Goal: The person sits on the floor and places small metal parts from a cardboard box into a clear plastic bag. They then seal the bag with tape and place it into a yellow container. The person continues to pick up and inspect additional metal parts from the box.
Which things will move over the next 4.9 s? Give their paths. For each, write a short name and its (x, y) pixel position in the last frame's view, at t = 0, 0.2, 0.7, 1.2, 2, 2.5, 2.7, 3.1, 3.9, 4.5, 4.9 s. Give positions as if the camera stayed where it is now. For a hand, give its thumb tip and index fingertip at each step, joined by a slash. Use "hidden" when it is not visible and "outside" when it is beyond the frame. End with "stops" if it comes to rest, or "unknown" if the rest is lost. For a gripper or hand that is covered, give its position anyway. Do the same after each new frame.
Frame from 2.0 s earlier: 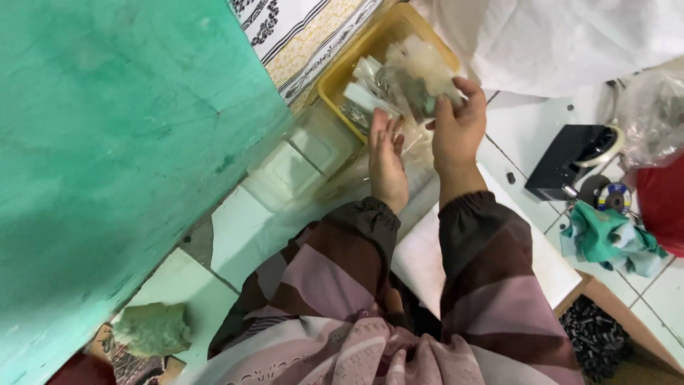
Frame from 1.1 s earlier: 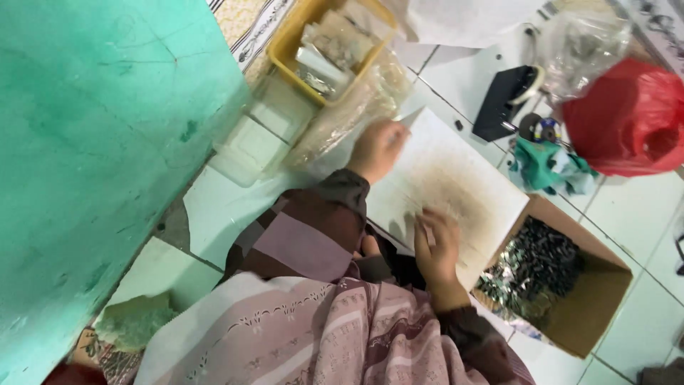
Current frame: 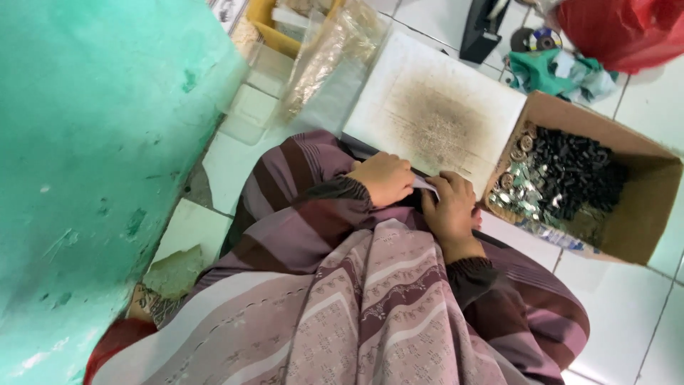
left hand: (413, 190)/(403, 183) (413, 203)/(405, 194) (418, 220)/(430, 209) (503, 223)/(516, 217) (516, 212)/(516, 211) (499, 214)/(509, 208) (500, 211)/(512, 205) (507, 232)/(511, 208) (536, 197)/(538, 179) (545, 186)/(541, 187) (550, 190)/(549, 188)
right hand: (424, 191)/(428, 181) (417, 189)/(421, 179) (476, 230)/(478, 214) (506, 211)/(506, 208) (537, 206)/(534, 204) (526, 194)/(533, 188) (521, 192)/(532, 185) (519, 199)/(521, 194) (555, 193)/(554, 187) (570, 190)/(564, 188) (573, 187)/(567, 186)

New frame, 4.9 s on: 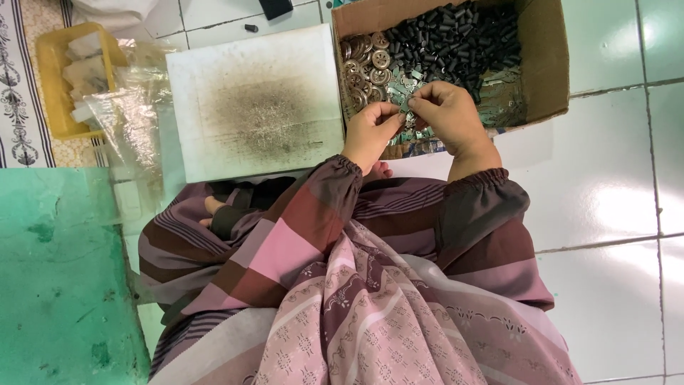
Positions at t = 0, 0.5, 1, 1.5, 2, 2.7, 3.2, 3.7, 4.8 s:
small shiny green metal plate: (405, 108) (402, 109) (390, 115) (360, 139) (323, 147) (321, 151) (317, 136) (282, 126) (286, 126)
left hand: (401, 116)/(402, 112) (403, 116)/(400, 98) (385, 126)/(386, 118) (356, 148)/(356, 135) (314, 151)/(317, 139) (316, 153)/(322, 141) (312, 141)/(313, 131) (259, 121)/(270, 108) (328, 166)/(327, 154)
right hand: (415, 101)/(412, 102) (413, 100)/(410, 106) (396, 113)/(402, 115) (366, 139)/(370, 131) (326, 154)/(328, 140) (319, 169)/(319, 154) (312, 146)/(313, 139) (290, 124)/(289, 122) (337, 158)/(333, 148)

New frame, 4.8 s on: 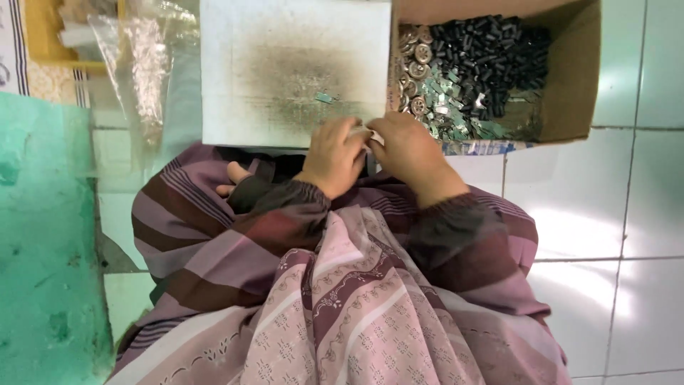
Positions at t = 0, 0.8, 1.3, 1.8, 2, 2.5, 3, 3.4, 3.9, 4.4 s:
small shiny green metal plate: hidden hidden hidden hidden hidden (430, 111) (337, 132) (330, 112) (332, 108) (334, 114)
left hand: (363, 147)/(364, 135) (446, 152)/(448, 135) (421, 120)/(430, 108) (416, 123)/(423, 113) (417, 122)/(424, 113) (423, 112)/(429, 104) (330, 131)/(334, 126) (324, 112)/(326, 109) (324, 115)/(324, 101) (397, 157)/(397, 145)
right hand: (373, 141)/(371, 130) (473, 117)/(468, 109) (445, 118)/(442, 106) (439, 120)/(439, 115) (438, 114)/(439, 113) (434, 122)/(430, 114) (346, 137)/(341, 131) (335, 118)/(336, 112) (340, 111)/(340, 99) (406, 144)/(401, 127)

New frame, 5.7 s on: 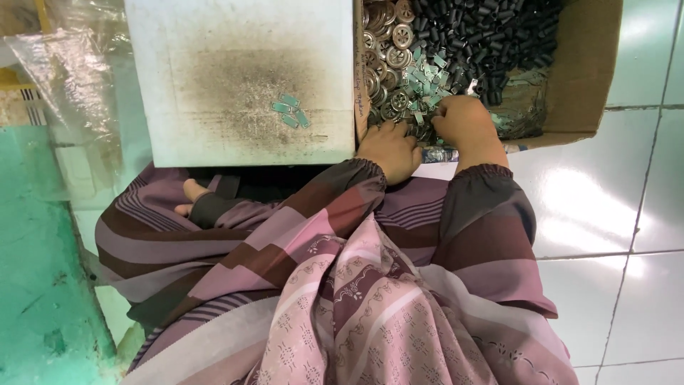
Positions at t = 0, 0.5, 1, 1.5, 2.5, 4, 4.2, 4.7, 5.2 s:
small shiny green metal plate: hidden (437, 102) (420, 134) (441, 127) (328, 169) (325, 161) stops
left hand: (419, 148)/(408, 148) (417, 143)/(410, 143) (418, 154)/(418, 139) (427, 137)/(431, 120) (319, 169)/(326, 167) (320, 168)/(326, 162) (319, 169)/(324, 162) (314, 167)/(322, 160) (319, 161)/(325, 152)
right hand: (438, 119)/(440, 119) (444, 106)/(443, 112) (434, 131)/(434, 131) (453, 130)/(450, 134) (330, 175)/(332, 162) (334, 162)/(333, 158) (332, 163)/(331, 158) (331, 169)/(329, 167) (333, 166)/(330, 168)

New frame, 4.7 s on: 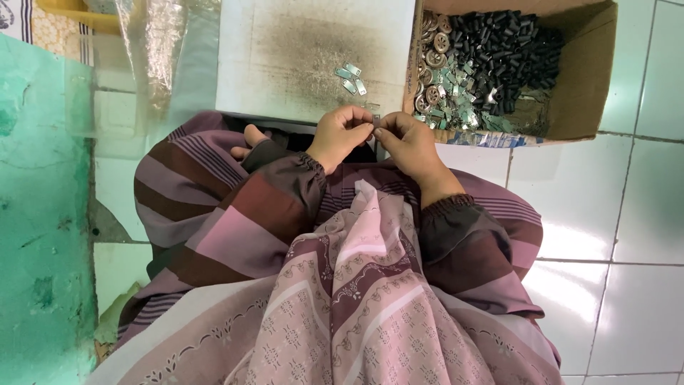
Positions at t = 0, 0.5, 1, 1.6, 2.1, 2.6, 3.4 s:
small shiny green metal plate: (376, 122) (376, 119) (380, 120) (372, 110) (365, 97) hidden hidden
left hand: (367, 125)/(374, 120) (373, 119)/(376, 114) (376, 120)/(378, 115) (365, 112)/(368, 110) (359, 101)/(362, 91) (456, 120)/(462, 122) (451, 112)/(458, 111)
right hand: (380, 129)/(378, 127) (381, 128)/(377, 132) (380, 130)/(380, 128) (381, 114)/(378, 112) (370, 102)/(369, 87) (482, 108)/(481, 103) (480, 98)/(473, 98)

